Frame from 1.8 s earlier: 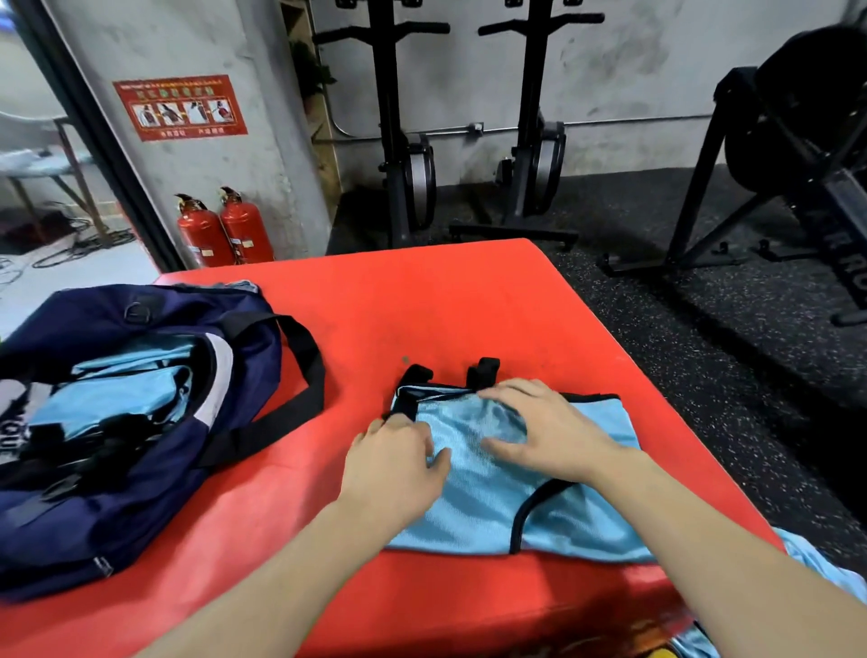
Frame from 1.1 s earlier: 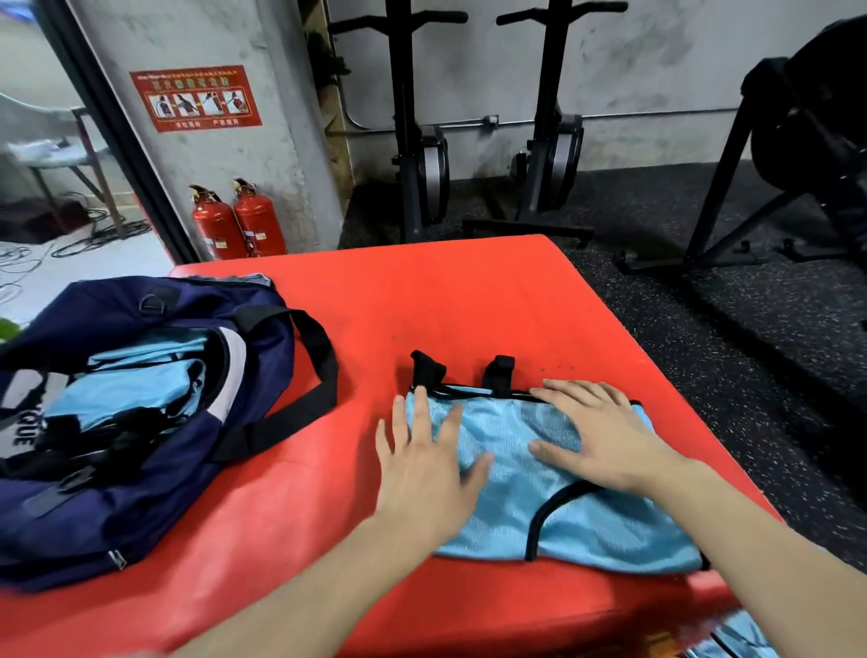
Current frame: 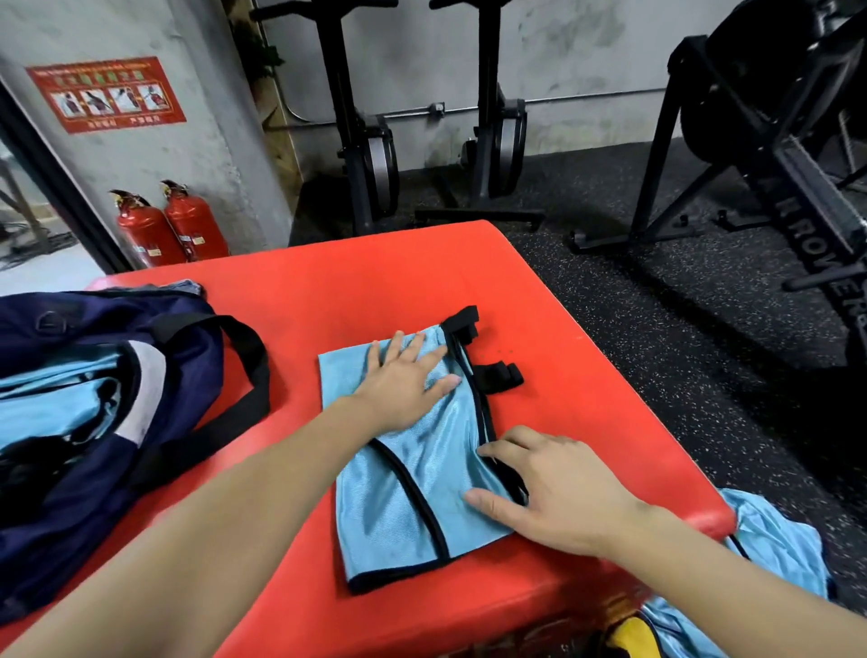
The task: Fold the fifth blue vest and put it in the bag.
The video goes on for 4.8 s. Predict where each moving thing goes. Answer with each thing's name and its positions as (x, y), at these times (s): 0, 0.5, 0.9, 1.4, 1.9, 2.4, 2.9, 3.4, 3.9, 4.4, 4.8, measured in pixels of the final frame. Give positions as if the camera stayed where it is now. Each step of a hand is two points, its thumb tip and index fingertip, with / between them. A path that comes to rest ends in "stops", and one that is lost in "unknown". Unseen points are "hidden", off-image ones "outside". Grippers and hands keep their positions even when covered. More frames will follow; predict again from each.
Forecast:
light blue vest with black trim: (413, 454) (417, 445) (404, 461) (416, 501) (437, 562) (438, 483) (437, 466) (433, 459) (439, 465) (454, 447) (434, 454)
left hand: (453, 376)/(442, 344) (422, 466)/(421, 409) (367, 572)/(371, 533) outside/(368, 607) outside (354, 431)/(345, 449) (343, 421)/(334, 423) (411, 490)/(426, 475) (407, 516)/(392, 455) (447, 542)/(427, 481) (395, 512)/(395, 465)
right hand: (470, 494)/(476, 446) (483, 509)/(480, 465) (496, 567)/(487, 510) (526, 616)/(492, 577) (573, 642)/(598, 626) (503, 430)/(489, 415) (469, 405)/(475, 388) (447, 493)/(449, 471) (507, 465)/(494, 453) (505, 445)/(534, 405) (461, 428)/(453, 397)

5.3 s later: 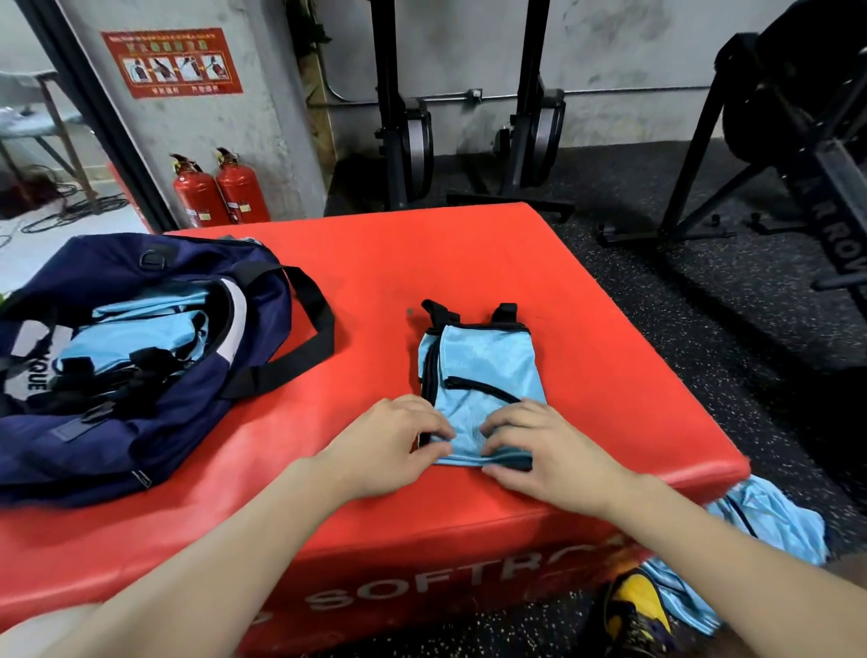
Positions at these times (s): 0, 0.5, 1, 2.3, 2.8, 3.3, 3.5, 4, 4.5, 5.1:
light blue vest with black trim: (480, 384) (483, 372) (496, 398) (464, 396) (452, 393) (426, 385) (372, 364) (193, 365) (124, 272) (146, 282)
left hand: (454, 445)/(455, 433) (448, 417)/(449, 404) (460, 382)/(442, 383) (446, 416)/(438, 397) (432, 386)/(441, 351) (403, 370)/(416, 355) (349, 345)/(355, 324) (184, 396)/(176, 328) (110, 290)/(118, 247) (141, 313)/(137, 291)
right hand: (481, 469)/(483, 455) (490, 457)/(494, 416) (543, 401)/(544, 400) (469, 409)/(498, 382) (469, 401)/(456, 376) (454, 369)/(475, 343) (421, 368)/(416, 344) (243, 376)/(223, 346) (145, 269)/(139, 265) (144, 335)/(187, 280)

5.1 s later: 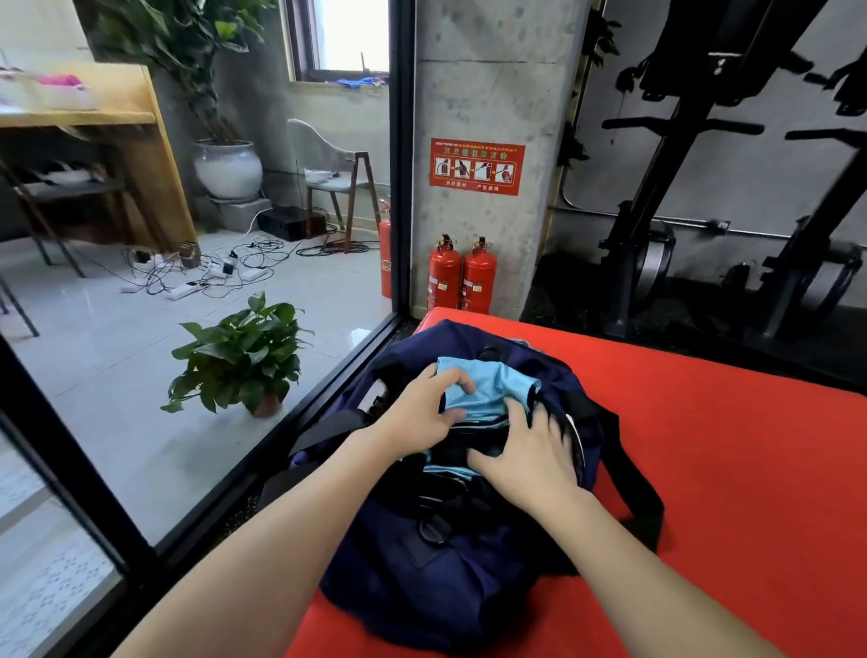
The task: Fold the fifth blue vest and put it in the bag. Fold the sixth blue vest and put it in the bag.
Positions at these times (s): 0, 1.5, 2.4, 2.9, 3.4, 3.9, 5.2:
light blue vest with black trim: (485, 391) (473, 380) (492, 348) (488, 363) (487, 382) (517, 384) (517, 384)
left hand: (461, 414)/(470, 394) (447, 406)/(474, 373) (506, 364)/(486, 331) (492, 377)/(481, 334) (477, 430)/(472, 372) (545, 441)/(502, 368) outside
right hand: (468, 445)/(510, 396) (442, 409)/(491, 354) (488, 434)/(496, 317) (491, 438)/(493, 335) (491, 450)/(507, 377) (563, 467)/(577, 388) outside

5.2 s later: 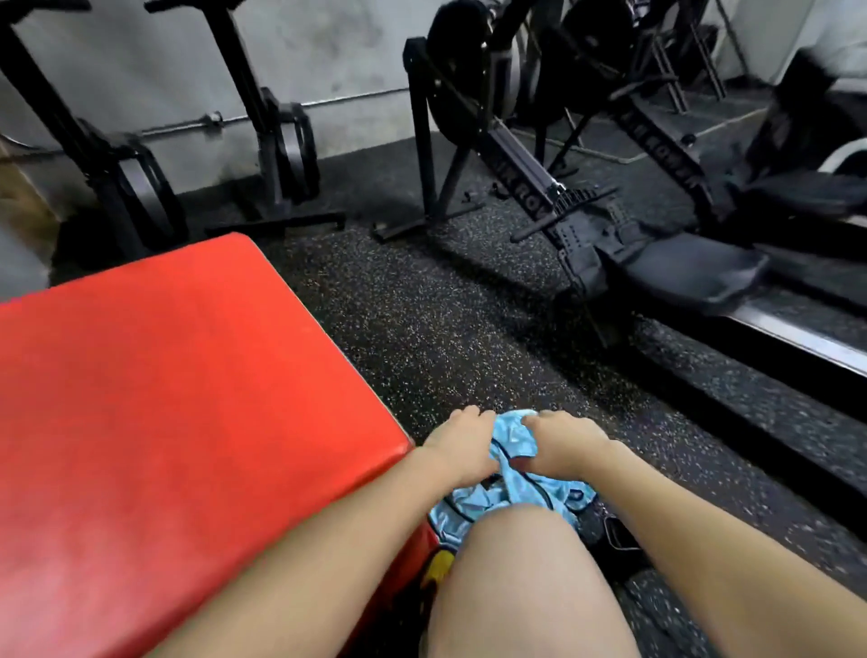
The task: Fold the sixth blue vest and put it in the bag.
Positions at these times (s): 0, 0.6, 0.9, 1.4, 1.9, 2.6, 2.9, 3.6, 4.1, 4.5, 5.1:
light blue vest with black trim: (512, 468) (512, 459) (506, 459) (515, 422) (188, 123) outside outside outside outside outside outside
left hand: (498, 461)/(487, 424) (493, 481)/(484, 460) (490, 479)/(478, 456) (507, 375)/(478, 367) outside outside outside outside outside outside outside
right hand: (509, 462)/(528, 430) (522, 477)/(534, 467) (523, 475)/(526, 475) (515, 327)/(519, 326) outside outside (30, 424)/(28, 400) (25, 467)/(19, 459) outside outside/(13, 515) (7, 498)/outside

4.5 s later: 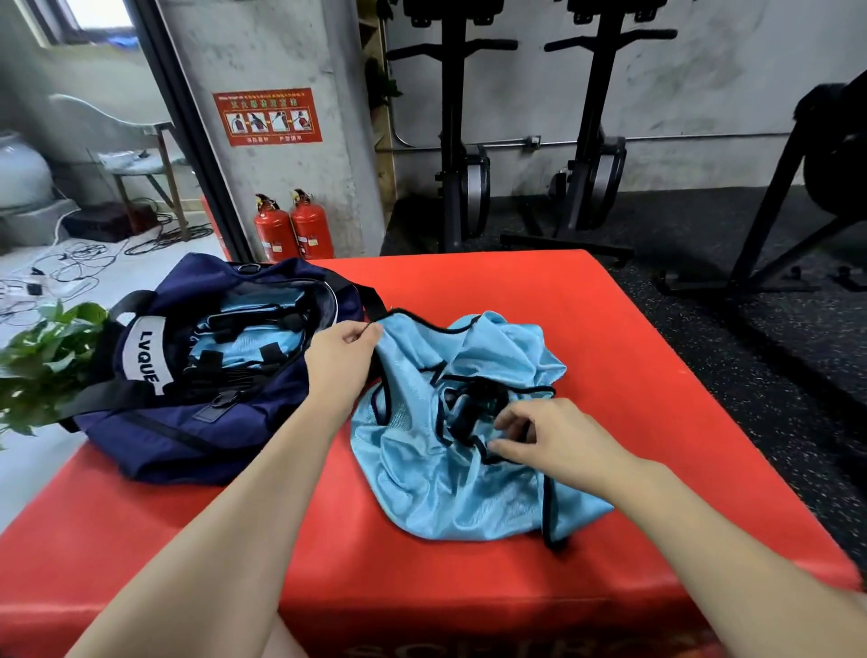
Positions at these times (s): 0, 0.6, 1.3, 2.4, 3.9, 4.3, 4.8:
light blue vest with black trim: (461, 423) (459, 424) (470, 407) (452, 420) (441, 185) (503, 264) (492, 442)
left hand: (378, 323)/(382, 336) (359, 332)/(350, 320) (457, 350)/(460, 347) (440, 333)/(436, 329) outside (303, 30)/(284, 27) (323, 504)/(344, 513)
right hand: (488, 444)/(498, 431) (503, 417)/(506, 409) (526, 392)/(523, 371) (500, 389)/(508, 343) (702, 21)/(718, 27) (715, 53)/(751, 29) (660, 517)/(669, 507)

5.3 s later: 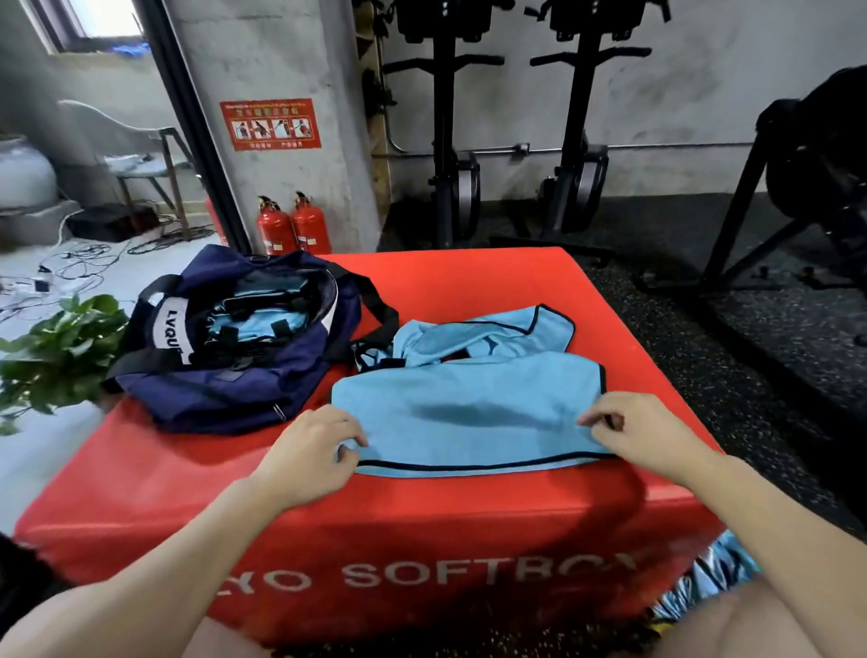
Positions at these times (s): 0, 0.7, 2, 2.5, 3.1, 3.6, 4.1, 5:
light blue vest with black trim: (467, 400) (478, 405) (465, 396) (467, 399) (477, 398) (473, 382) (464, 401) (463, 404)
left hand: (345, 451)/(362, 453) (424, 365)/(435, 358) (349, 352)/(359, 344) (355, 368)/(367, 358) (367, 387)/(382, 376) (352, 329)/(354, 316) (332, 418)/(343, 407) (347, 464)/(364, 473)
right hand: (596, 431)/(582, 431) (500, 335)/(510, 336) (551, 327)/(545, 319) (594, 380)/(584, 367) (619, 370)/(595, 360) (586, 316)/(577, 298) (572, 408)/(570, 404) (593, 452)/(579, 453)

